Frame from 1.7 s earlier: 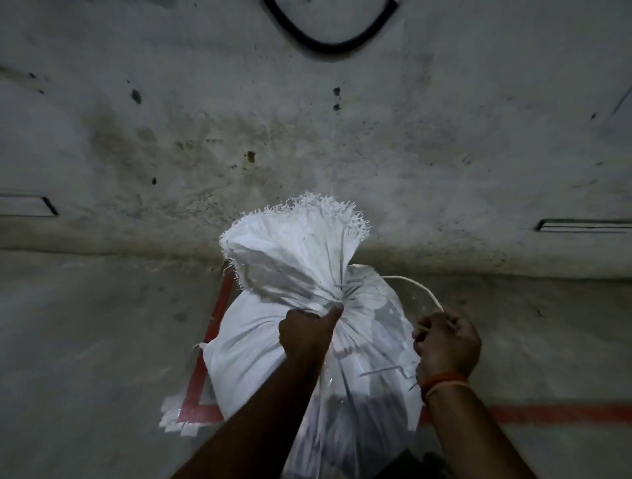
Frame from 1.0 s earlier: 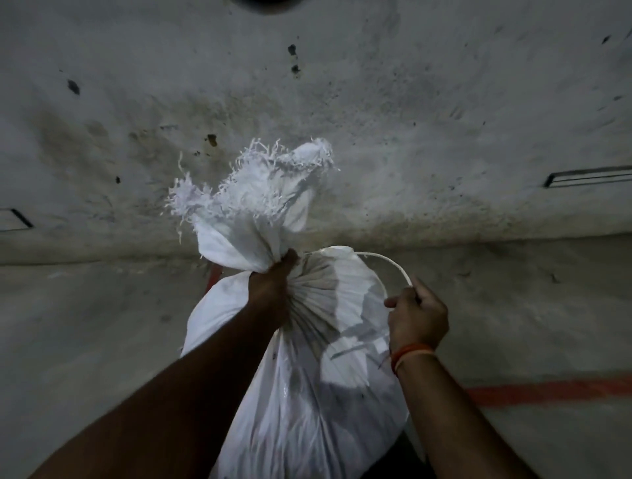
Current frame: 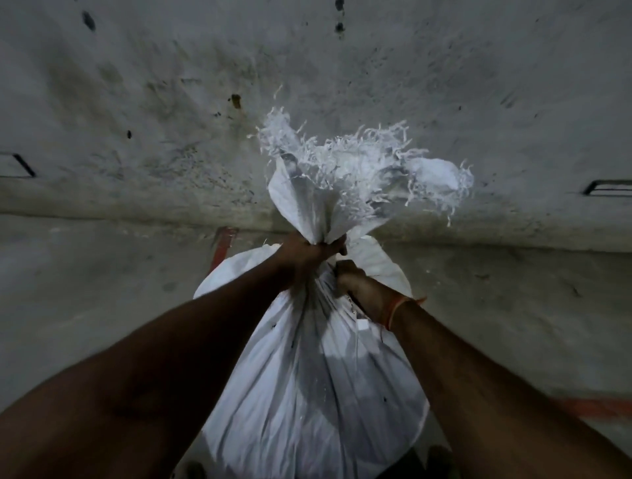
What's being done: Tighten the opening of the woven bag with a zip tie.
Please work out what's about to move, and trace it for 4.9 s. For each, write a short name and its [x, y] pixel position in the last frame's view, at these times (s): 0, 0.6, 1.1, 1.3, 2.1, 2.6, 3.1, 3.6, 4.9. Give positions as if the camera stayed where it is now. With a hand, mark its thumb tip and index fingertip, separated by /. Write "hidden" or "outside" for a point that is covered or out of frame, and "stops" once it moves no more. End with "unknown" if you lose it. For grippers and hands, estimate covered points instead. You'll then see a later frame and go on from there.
white woven bag: [316, 331] [313, 335] [310, 334] [312, 332] [308, 332] [304, 331] [307, 335] [309, 338] [308, 341]
white zip tie: [359, 318] [324, 306] [297, 296] [302, 297] [338, 330] [332, 336] [339, 335] [345, 333] [340, 333]
left hand: [346, 238]/[345, 253] [297, 278]/[292, 278] [284, 297]/[279, 303] [299, 320]/[297, 304] [312, 330]/[312, 333] [319, 336]/[318, 335] [322, 333]/[321, 347] [318, 332]/[320, 345] [331, 333]/[325, 342]
right hand: [326, 292]/[326, 282] [302, 284]/[330, 278] [301, 285]/[326, 280] [301, 282]/[328, 280] [321, 355]/[352, 330] [330, 354]/[333, 328] [339, 346]/[346, 327] [348, 344]/[353, 327] [343, 337]/[339, 326]

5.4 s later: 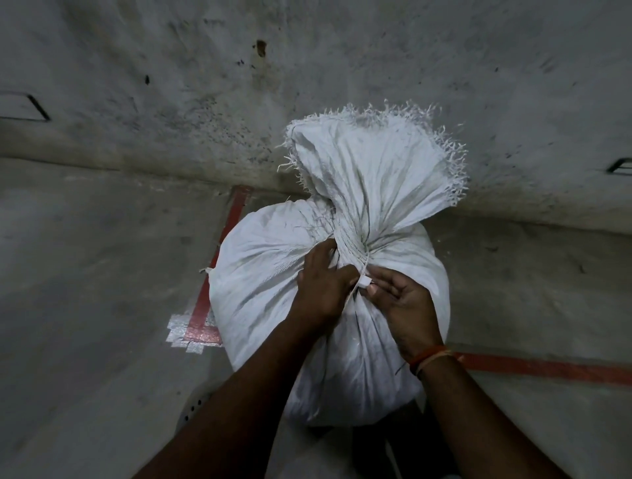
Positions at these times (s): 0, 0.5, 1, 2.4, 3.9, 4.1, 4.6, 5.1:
white zip tie: [363, 281] [362, 278] [367, 275] [347, 273] stops
left hand: [356, 271]/[347, 244] [353, 271]/[350, 263] [363, 284]/[359, 267] [337, 277]/[334, 264] [337, 269]/[341, 265] [337, 270]/[341, 264] [337, 270]/[340, 262] [330, 259]/[344, 267]
right hand: [370, 290]/[370, 271] [371, 286]/[371, 280] [380, 279]/[377, 282] [364, 289]/[363, 284] [371, 282]/[371, 284] [370, 283]/[369, 283] [359, 282]/[360, 279] [355, 282]/[356, 276]

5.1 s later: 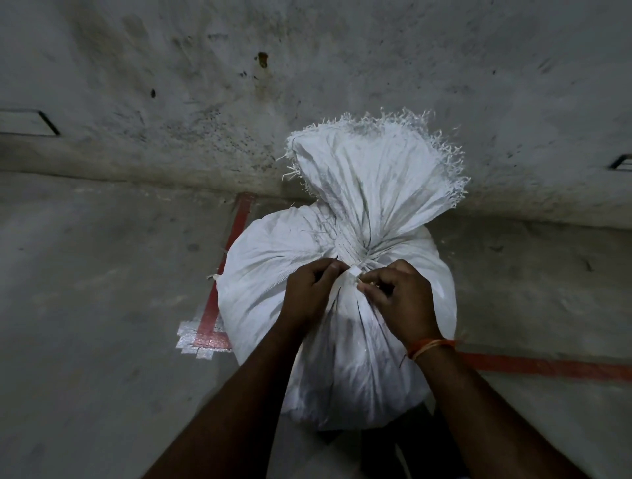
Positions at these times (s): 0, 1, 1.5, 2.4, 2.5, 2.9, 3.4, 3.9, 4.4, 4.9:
white woven bag: [343, 288] [342, 289] [344, 289] [349, 305] [351, 307] [357, 303] [359, 251] [383, 232] [390, 248] [391, 254]
white zip tie: [354, 272] [354, 278] [351, 279] [358, 270] [361, 265] [375, 266] stops
left hand: [336, 262]/[350, 269] [346, 272]/[346, 276] [337, 272]/[341, 277] [332, 257]/[327, 246] [332, 240]/[329, 227] [338, 195]/[322, 198] [367, 130]/[370, 144] [413, 101]/[420, 84] [405, 24]/[371, 53] [442, 30]/[428, 75]
right hand: [361, 284]/[362, 278] [354, 287]/[346, 265] [354, 288]/[349, 273] [396, 264]/[392, 245] [413, 250]/[409, 228] [447, 196]/[445, 221] [405, 133]/[406, 133] [414, 95]/[419, 72] [472, 77]/[499, 39] [435, 70]/[436, 37]

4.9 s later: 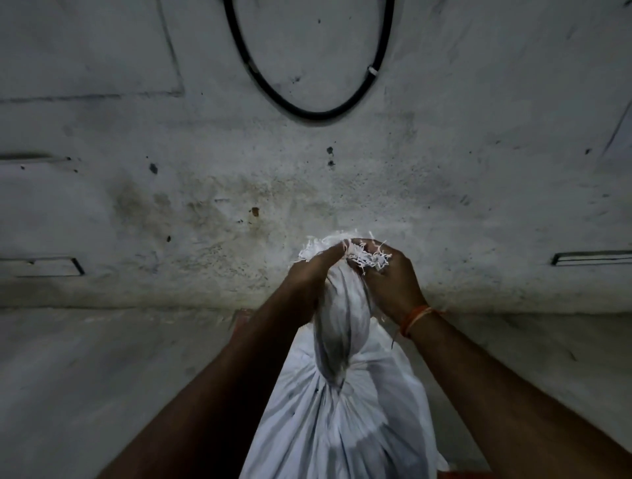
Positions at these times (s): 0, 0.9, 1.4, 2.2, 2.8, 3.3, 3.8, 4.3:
white woven bag: [341, 390] [328, 403] [330, 409] [325, 418] [328, 426] stops
left hand: [349, 245]/[352, 259] [334, 292]/[319, 287] [334, 277]/[326, 298] [334, 330]/[313, 305] [321, 317]/[327, 341] [342, 358]/[324, 334] [329, 346]/[323, 360] [317, 349]/[316, 379]
right hand: [352, 261]/[350, 242] [356, 268]/[361, 242] [348, 284]/[354, 301] [341, 305]/[346, 288] [334, 309]/[331, 316] [347, 318]/[346, 324] [342, 365]/[334, 331] [353, 411]/[332, 344]

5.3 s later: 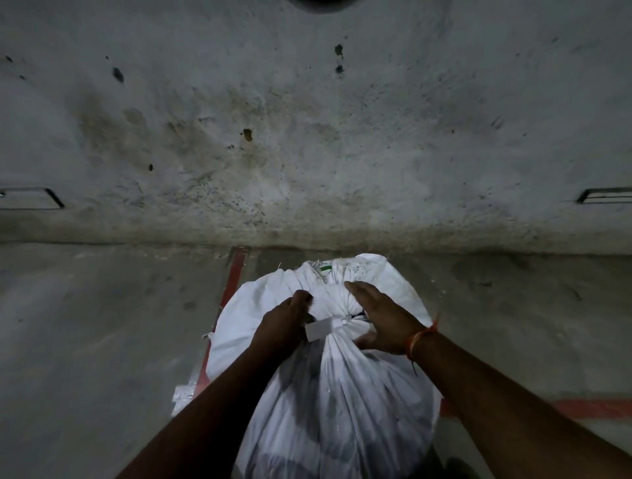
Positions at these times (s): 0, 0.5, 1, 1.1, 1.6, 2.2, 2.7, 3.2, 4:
white woven bag: [326, 365] [326, 359] [329, 331] [328, 321] outside hidden hidden hidden outside
white zip tie: [331, 325] [334, 319] [339, 295] [340, 283] outside hidden hidden hidden outside
left hand: [315, 329]/[308, 294] [315, 329]/[313, 306] [318, 305]/[318, 284] [315, 290]/[318, 271] outside unknown
right hand: [351, 346]/[347, 282] [355, 324]/[350, 292] [358, 299]/[359, 285] [361, 287]/[359, 273] outside unknown

